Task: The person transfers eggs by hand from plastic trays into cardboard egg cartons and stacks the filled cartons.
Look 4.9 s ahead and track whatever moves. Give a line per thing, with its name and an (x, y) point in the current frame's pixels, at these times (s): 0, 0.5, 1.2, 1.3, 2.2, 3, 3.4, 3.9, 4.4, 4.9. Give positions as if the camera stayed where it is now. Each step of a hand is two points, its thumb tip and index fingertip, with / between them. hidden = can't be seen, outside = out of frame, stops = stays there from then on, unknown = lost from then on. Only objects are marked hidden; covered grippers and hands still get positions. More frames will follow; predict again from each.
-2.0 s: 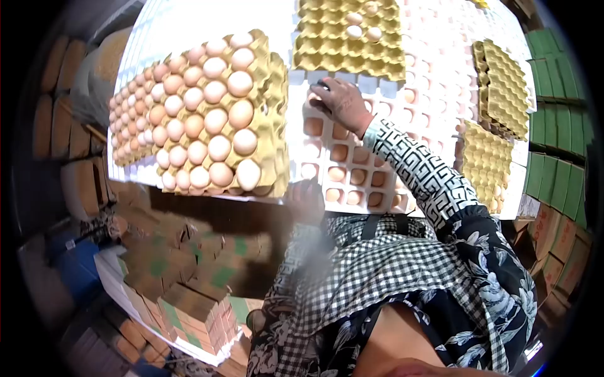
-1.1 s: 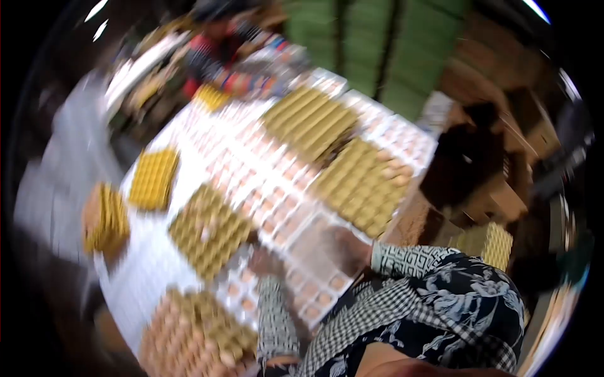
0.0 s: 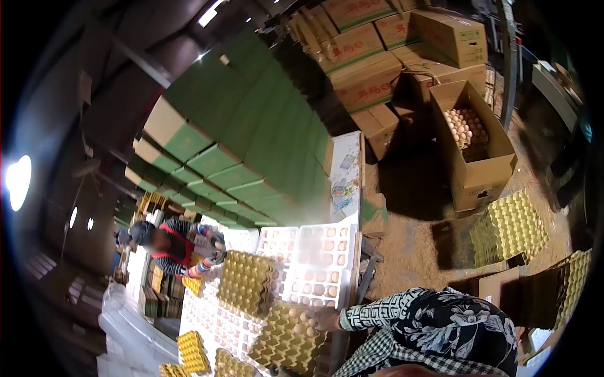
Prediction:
cardboard egg tray with a few scattered eggs: (233, 366) (233, 366) (233, 366) (233, 366) (233, 366) (233, 366) (233, 366) outside (230, 359) (231, 328)
nearly empty cardboard egg tray: (289, 337) (290, 355) (281, 361) stops
handful of brown eggs: (281, 346) (281, 346) (272, 354) (283, 344) outside outside outside hidden hidden hidden
pair of brown eggs: (288, 344) (288, 344) (296, 344) (292, 339) outside outside outside hidden hidden hidden
left hand: (290, 341)/(284, 342) (289, 373)/(276, 372) (287, 342)/(281, 340) (305, 338)/(294, 333) outside outside outside outside outside (229, 349)/(230, 347)
right hand: (312, 324)/(306, 319) (325, 344)/(323, 339) (318, 340)/(308, 334) (312, 335)/(302, 329) (280, 368)/(285, 360) outside outside (245, 367)/(247, 359) (232, 347)/(228, 340) (235, 319)/(229, 311)

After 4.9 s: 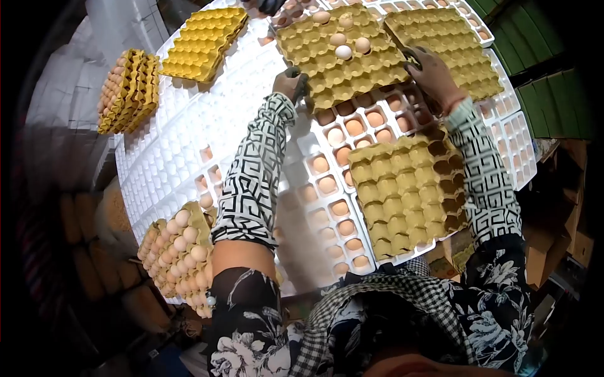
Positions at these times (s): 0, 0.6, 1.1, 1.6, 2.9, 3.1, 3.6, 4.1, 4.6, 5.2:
cardboard egg tray with a few scattered eggs: (342, 55) (336, 52) (336, 52) (336, 52) (336, 52) (336, 52) (336, 52) (336, 52) (338, 51) (351, 43)
nearly empty cardboard egg tray: (412, 194) (416, 196) (471, 75) (469, 62) (525, 297) (513, 283) (510, 282) hidden hidden hidden
stack of empty cardboard egg trays: (448, 47) (448, 47) (449, 57) (449, 68) (523, 295) (511, 281) (507, 281) hidden hidden hidden
left hand: (307, 76)/(305, 73) (378, 195)/(359, 177) (409, 76)/(406, 57) (394, 220)/(384, 195) (410, 226)/(409, 204) (416, 233)/(416, 209) (408, 228)/(404, 201) (334, 290)/(318, 285) (214, 288)/(191, 280) (214, 288)/(188, 279)
right hand: (407, 64)/(408, 47) (457, 186)/(467, 163) (527, 88)/(528, 72) (473, 95)/(487, 86) (508, 307)/(508, 313) (499, 290)/(496, 292) (487, 276)/(486, 273) (454, 228)/(457, 215) (353, 94)/(338, 69) (359, 95)/(348, 72)

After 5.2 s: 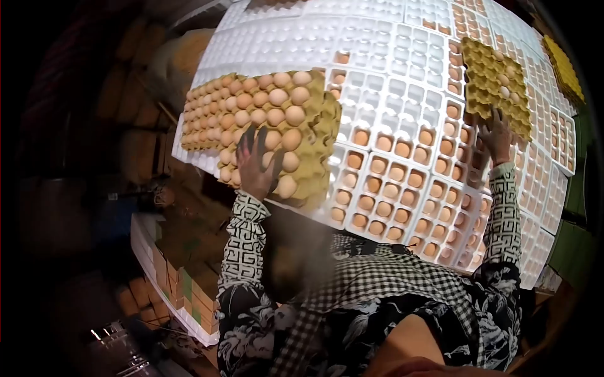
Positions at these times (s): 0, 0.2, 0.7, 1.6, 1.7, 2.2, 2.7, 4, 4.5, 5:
stack of cardboard trays of brown eggs: (278, 134) (278, 134) (280, 132) (433, 183) (461, 201) (469, 213) stops
handful of brown eggs: hidden hidden (255, 82) (421, 100) (464, 124) (483, 147) (477, 138) (490, 106) (385, 84) (390, 51)
handful of pale eggs: hidden hidden (310, 92) (498, 155) (520, 176) (521, 192) (525, 195) (544, 187) (455, 86) (420, 64)
left hand: (278, 156)/(262, 130) (229, 145)/(215, 136) (231, 139)/(246, 143) (369, 172)/(380, 171) (413, 192)/(420, 192) (444, 145)/(440, 133) (471, 140)/(468, 127) (492, 80)/(507, 104) (393, 91)/(386, 75) (391, 34)/(387, 30)
right hand: (484, 122)/(489, 103) (419, 143)/(418, 131) (332, 138)/(325, 138) (493, 219)/(478, 202) (506, 231)/(495, 216) (546, 198)/(544, 190) (530, 199)/(534, 188) (549, 195)/(552, 171) (452, 89)/(458, 81) (420, 70)/(410, 60)

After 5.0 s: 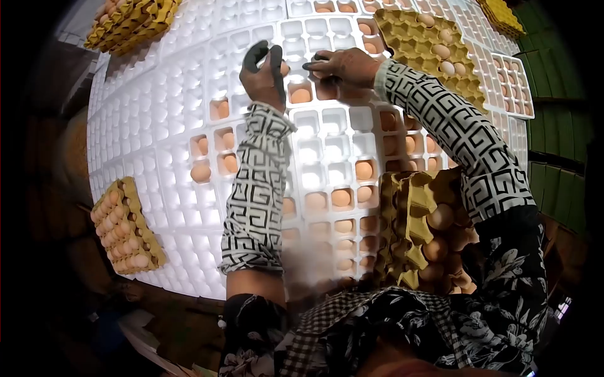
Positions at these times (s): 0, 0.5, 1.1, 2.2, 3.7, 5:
handful of brown eggs: (281, 70) (302, 79) stops
handful of brown eggs: hidden (441, 214) (448, 190) (422, 209) (408, 240) (327, 125)
pair of pale brown eggs: hidden hidden hidden (514, 208) (476, 202) (357, 111)
left hand: (278, 48)/(269, 43) (334, 82)/(327, 63) (464, 208)/(469, 176) (444, 200)/(438, 168) (420, 232)/(424, 216) (334, 142)/(334, 119)
right hand: (327, 77)/(309, 69) (514, 108)/(503, 84) (485, 88)/(486, 80) (508, 217)/(527, 186) (482, 208)/(475, 187) (353, 128)/(349, 101)

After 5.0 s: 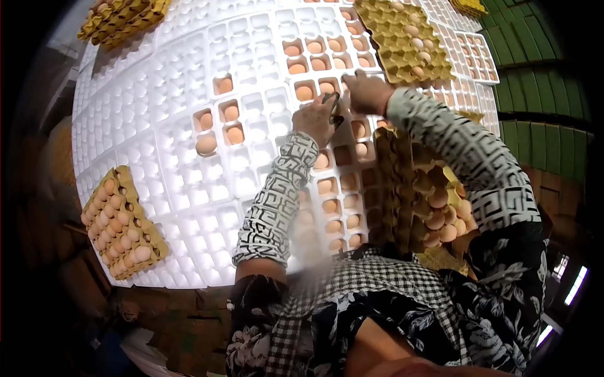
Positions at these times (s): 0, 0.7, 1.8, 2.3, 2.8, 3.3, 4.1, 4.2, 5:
handful of brown eggs: (327, 102) (340, 92) hidden hidden hidden hidden hidden hidden hidden
handful of brown eggs: hidden hidden (476, 188) (463, 185) (284, 126) (228, 120) hidden hidden hidden
pair of brown eggs: hidden (495, 169) (511, 177) (476, 181) (422, 136) (257, 76) hidden hidden hidden
left hand: (334, 118)/(333, 96) (352, 105)/(347, 92) (477, 193)/(475, 171) (471, 192)/(467, 164) (306, 135)/(279, 114) (221, 113)/(220, 102) (199, 98)/(193, 84) (191, 137)/(183, 127) (426, 171)/(440, 152)
right hand: (352, 102)/(347, 79) (522, 169)/(517, 148) (521, 179)/(514, 166) (485, 193)/(488, 181) (443, 144)/(429, 122) (243, 70)/(254, 56) (499, 33)/(474, 12) (536, 110)/(518, 88) (508, 216)/(513, 198)

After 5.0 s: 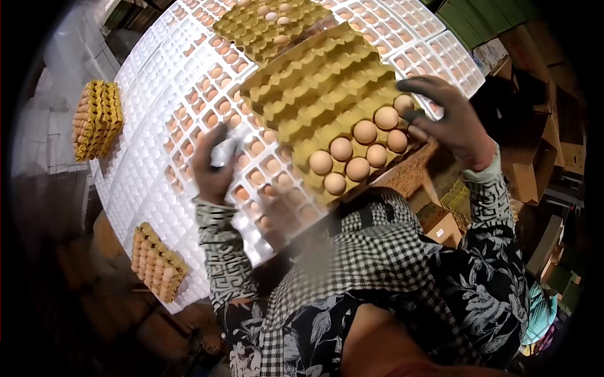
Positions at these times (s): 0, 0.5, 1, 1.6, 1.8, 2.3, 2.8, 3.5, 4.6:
handful of brown eggs: (331, 156) (310, 162) (285, 177) (279, 197) (196, 191) (169, 187) (178, 165) hidden hidden
pair of brown eggs: (385, 119) (366, 130) (390, 124) (371, 166) (260, 247) (213, 150) hidden hidden hidden
left hand: (229, 145)/(224, 126) (313, 165)/(304, 133) (284, 176)/(284, 155) (291, 215)/(277, 187) (205, 189)/(192, 185) (170, 184)/(169, 176) (190, 161)/(181, 154) (255, 192)/(263, 172) (195, 203)/(185, 196)
right hand: (411, 117)/(401, 88) (371, 147)/(353, 116) (393, 124)/(381, 107) (375, 191)/(372, 152) (257, 264)/(255, 234) (208, 154)/(202, 140) (232, 224)/(214, 216) (443, 140)/(438, 129) (189, 201)/(183, 195)

